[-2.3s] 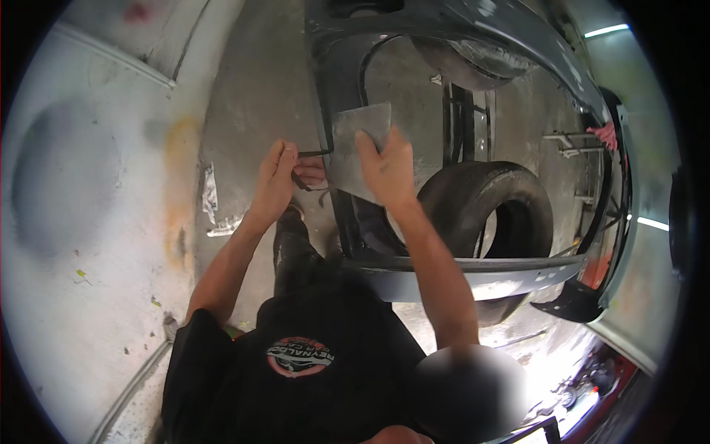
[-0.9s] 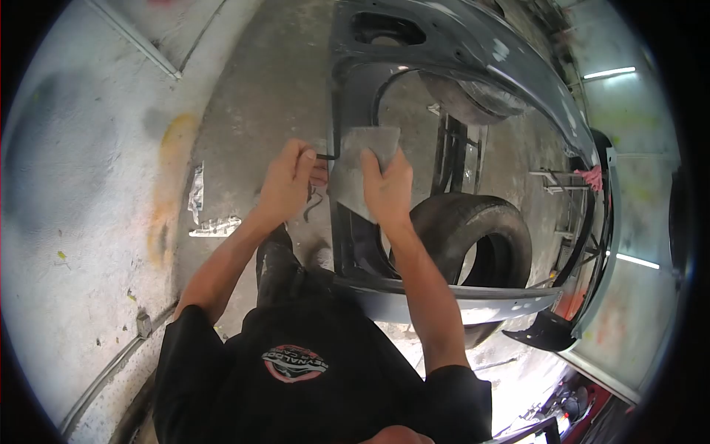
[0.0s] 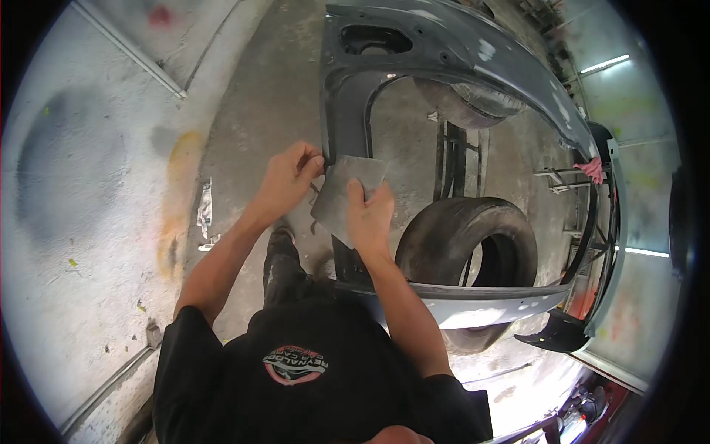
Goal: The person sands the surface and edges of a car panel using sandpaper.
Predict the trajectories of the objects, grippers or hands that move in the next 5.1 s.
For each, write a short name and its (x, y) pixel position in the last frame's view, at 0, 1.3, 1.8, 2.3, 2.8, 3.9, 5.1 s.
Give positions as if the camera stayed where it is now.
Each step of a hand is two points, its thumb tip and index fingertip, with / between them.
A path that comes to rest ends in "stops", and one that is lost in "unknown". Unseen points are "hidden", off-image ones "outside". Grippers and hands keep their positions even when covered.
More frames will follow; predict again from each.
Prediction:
flat gray rectangular sheet: (348, 198) (348, 187) (349, 156) (359, 187) (342, 168) (363, 233) (348, 242)
thin black rubber strip: (313, 186) (309, 181) (306, 167) (302, 177) (307, 161) (308, 178) (302, 173)
left hand: (320, 157)/(316, 162) (319, 147)/(315, 151) (305, 131)/(305, 138) (322, 139)/(313, 142) (313, 119)/(304, 126) (331, 171)/(315, 152) (322, 135)/(324, 135)
right hand: (353, 180)/(358, 181) (354, 169)/(358, 170) (356, 137)/(361, 139) (364, 170)/(371, 167) (348, 151)/(351, 149) (365, 222)/(373, 217) (353, 228)/(360, 218)

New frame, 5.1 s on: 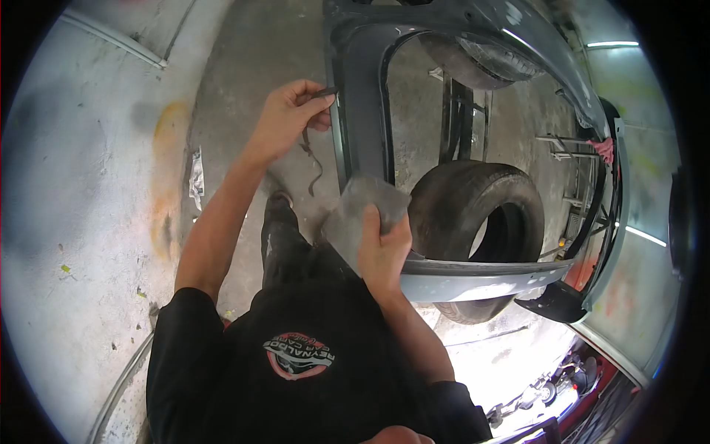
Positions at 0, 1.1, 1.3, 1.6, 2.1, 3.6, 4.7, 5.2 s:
flat gray rectangular sheet: (364, 222) (354, 260) (333, 268) (334, 275) (341, 240) (338, 176) (344, 196) (351, 311)
thin black rubber strip: (306, 142) (334, 98) stops
left hand: (329, 96)/(331, 96) (331, 264)/(335, 254) (315, 260)/(316, 259) (323, 262)/(322, 260) (328, 224)/(336, 223) (326, 161)/(330, 165) (307, 158)/(317, 159) (330, 132)/(323, 139)
right hand: (370, 206)/(377, 194) (374, 260)/(374, 252) (346, 269)/(340, 258) (356, 278)/(347, 263) (359, 237)/(376, 223) (359, 159)/(373, 144) (360, 183)/(359, 174) (363, 308)/(360, 300)

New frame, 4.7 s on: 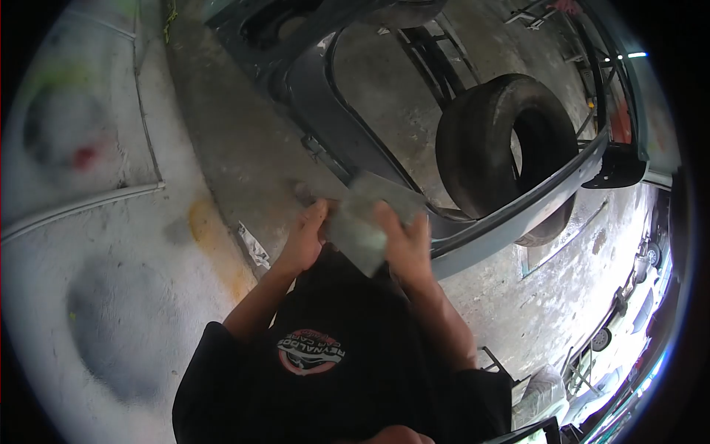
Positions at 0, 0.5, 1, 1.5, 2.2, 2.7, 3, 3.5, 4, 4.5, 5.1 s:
flat gray rectangular sheet: (374, 222) (434, 300) (440, 290) (427, 275) (416, 248) (413, 235) (411, 231) (404, 229) (399, 216) (400, 218) (393, 213)
left hand: (327, 206)/(336, 198) (332, 170)/(331, 175) (419, 240)/(411, 228) (398, 216)/(390, 221) (304, 156)/(320, 164) (379, 247)/(382, 240) (394, 240)/(397, 247) (383, 227)/(384, 239) (378, 214)/(380, 227) (376, 216)/(376, 230) (364, 210)/(369, 224)
right hand: (379, 206)/(375, 195) (442, 293)/(438, 286) (453, 284)/(445, 279) (438, 266)/(437, 259) (418, 238)/(422, 227) (413, 223)/(416, 211) (408, 226)/(409, 214) (398, 218)/(401, 209) (394, 207)/(396, 195) (390, 201)/(391, 184) (380, 197)/(380, 183)

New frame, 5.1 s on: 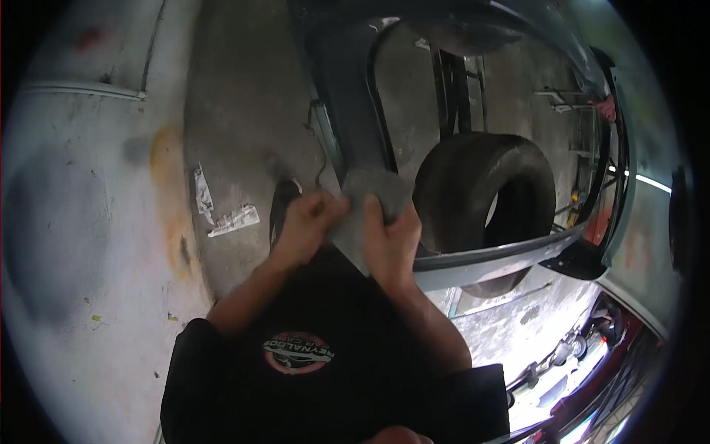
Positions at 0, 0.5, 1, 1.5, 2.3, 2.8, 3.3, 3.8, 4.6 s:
flat gray rectangular sheet: (369, 215) (355, 182) (346, 145) (454, 248) (450, 275) (464, 290) (344, 299) (309, 299) (346, 235)
left hand: (340, 200)/(338, 216) (327, 164)/(320, 183) (306, 128)/(314, 146) (371, 248)/(364, 205) (357, 201)/(342, 160) (353, 303)/(363, 283) (323, 298)/(329, 286) (291, 289)/(284, 295) (321, 206)/(326, 203)
right hand: (367, 193)/(371, 180) (361, 165)/(369, 151) (356, 135)/(362, 128) (467, 240)/(466, 228) (467, 270)/(459, 259) (485, 285)/(477, 275) (348, 304)/(348, 295) (302, 315)/(311, 297) (339, 239)/(337, 223)

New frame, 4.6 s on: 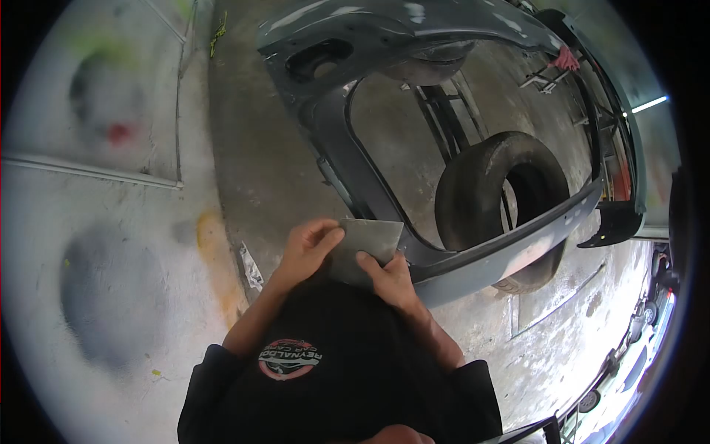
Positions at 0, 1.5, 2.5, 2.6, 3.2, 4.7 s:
flat gray rectangular sheet: (364, 251) (352, 172) (345, 156) (346, 151) (345, 172) (340, 154)
thin black rubber strip: (326, 181) (331, 188) (341, 195) (339, 192) (334, 197) (329, 190)
left hand: (338, 231)/(342, 229) (310, 152)/(309, 152) (302, 150)/(308, 154) (300, 148)/(307, 153) (292, 138)/(301, 144) (293, 139)/(293, 152)
right hand: (359, 254)/(357, 245) (347, 169)/(354, 165) (341, 150)/(345, 148) (342, 147)/(344, 145) (344, 168)/(349, 162) (338, 148)/(341, 146)

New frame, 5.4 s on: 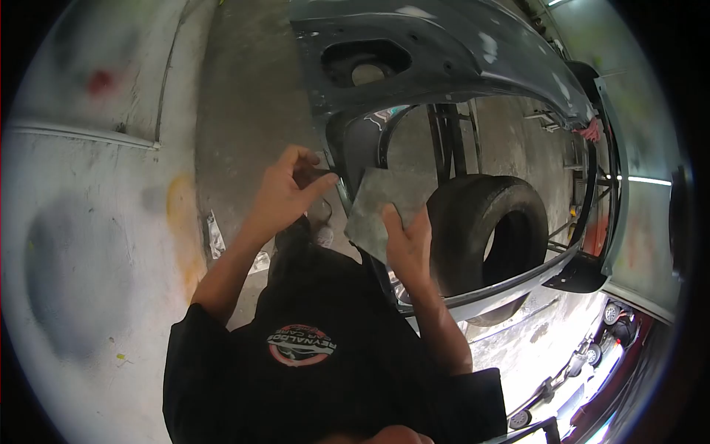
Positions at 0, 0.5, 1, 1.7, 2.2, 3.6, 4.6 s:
flat gray rectangular sheet: (385, 212) (378, 218) (358, 209) (349, 189) (395, 218) (350, 197) (356, 217)
thin black rubber strip: (309, 182) (309, 179) (313, 171) (315, 165) (317, 178) (323, 168) (321, 168)
left hand: (327, 171)/(316, 166) (328, 165)/(322, 162) (330, 161)/(325, 162) (328, 153)/(327, 152) (327, 167)/(322, 164) (332, 159)/(330, 169) (328, 156)/(327, 170)
right hand: (389, 206)/(393, 192) (374, 218)/(375, 222) (359, 203)/(362, 197) (351, 185)/(358, 174) (399, 213)/(403, 205) (356, 193)/(365, 183) (362, 205)/(368, 197)

